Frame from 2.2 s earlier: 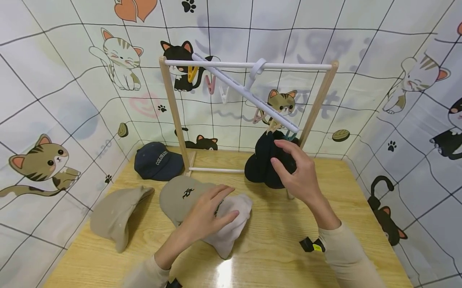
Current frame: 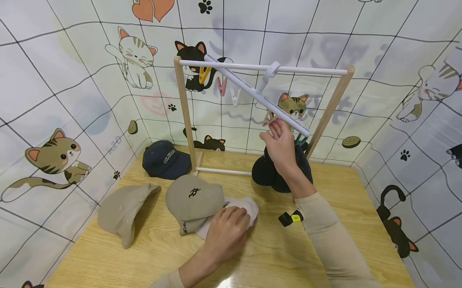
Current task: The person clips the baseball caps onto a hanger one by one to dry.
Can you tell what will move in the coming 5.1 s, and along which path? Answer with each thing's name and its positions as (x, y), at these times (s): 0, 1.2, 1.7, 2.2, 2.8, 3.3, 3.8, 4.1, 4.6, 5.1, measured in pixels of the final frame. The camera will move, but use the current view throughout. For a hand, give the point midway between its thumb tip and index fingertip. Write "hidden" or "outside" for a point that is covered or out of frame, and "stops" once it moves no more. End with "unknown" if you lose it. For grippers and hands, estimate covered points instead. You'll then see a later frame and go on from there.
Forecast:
white baseball cap: (243, 213) (245, 211) (244, 210) (243, 210) (243, 214) (242, 218) (247, 209) (249, 205) (253, 199) (254, 195)
left hand: (247, 222) (249, 218) (249, 216) (248, 215) (249, 210) (249, 204) (251, 195) (251, 189) (254, 181) (254, 176)

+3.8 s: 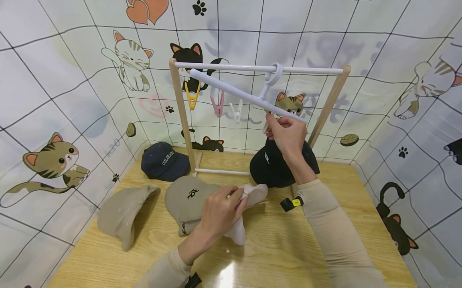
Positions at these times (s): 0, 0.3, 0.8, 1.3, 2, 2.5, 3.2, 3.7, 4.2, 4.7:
white baseball cap: (243, 210) (244, 206) (248, 200) (249, 196) (248, 182) (246, 170) (240, 155) (243, 156) (250, 166) (256, 169)
left hand: (249, 195) (249, 189) (252, 181) (252, 176) (247, 164) (241, 154) (233, 138) (238, 135) (250, 136) (255, 138)

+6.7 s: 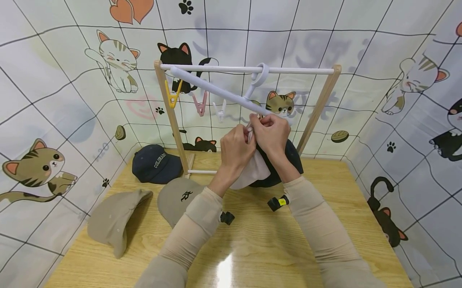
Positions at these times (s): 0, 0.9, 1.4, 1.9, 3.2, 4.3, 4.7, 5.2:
white baseball cap: (253, 166) (255, 164) (260, 161) (257, 157) (240, 165) stops
khaki cap with black logo: (179, 199) (179, 199) (179, 199) (179, 199) (179, 199) (183, 206) (184, 207) (185, 209)
left hand: (251, 135) (256, 136) (257, 136) (254, 146) (225, 193) (219, 205) (216, 205) (214, 200)
right hand: (257, 120) (259, 120) (262, 120) (263, 121) (259, 132) (229, 118) (222, 112) (217, 105)

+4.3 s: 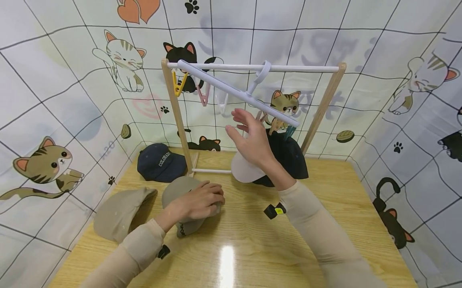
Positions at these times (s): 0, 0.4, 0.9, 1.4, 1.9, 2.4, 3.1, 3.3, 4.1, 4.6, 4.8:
khaki cap with black logo: (189, 204) (190, 204) (191, 207) (194, 210) (198, 208) (205, 206) (205, 205) (201, 205) stops
left hand: (223, 204) (220, 204) (218, 198) (220, 189) (217, 181) (215, 177) (221, 176) stops
right hand: (234, 118) (227, 111) (223, 104) (222, 104) (222, 104) (221, 104) (223, 104) (224, 104) (224, 107) (226, 104) (226, 104)

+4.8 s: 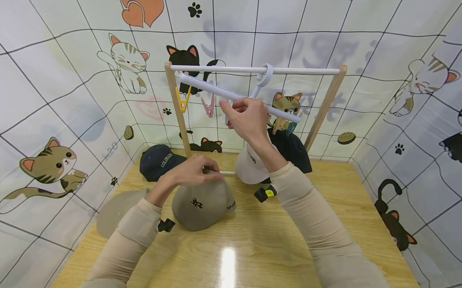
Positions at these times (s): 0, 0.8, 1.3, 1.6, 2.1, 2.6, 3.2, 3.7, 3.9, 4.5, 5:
khaki cap with black logo: (203, 202) (228, 193) (234, 179) (234, 176) (238, 166) (239, 166) (241, 163) (241, 162) (241, 161) (240, 159) (240, 157)
left hand: (223, 179) (227, 166) (227, 156) (228, 149) (226, 140) (228, 135) (226, 131) (227, 130) (227, 128) stops

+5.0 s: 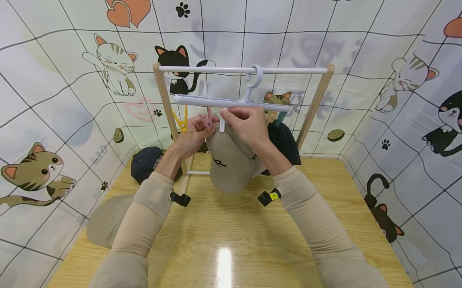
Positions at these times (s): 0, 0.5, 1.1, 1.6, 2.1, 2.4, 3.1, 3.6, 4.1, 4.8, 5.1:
left hand: (219, 125) (219, 126) (220, 124) (219, 122) (216, 125) (211, 130) (177, 151) (155, 173) (146, 198) (135, 204) (133, 204)
right hand: (225, 112) (224, 114) (224, 114) (223, 114) (225, 114) (226, 114) (225, 113) (226, 114) (228, 116) (220, 118) (212, 118)

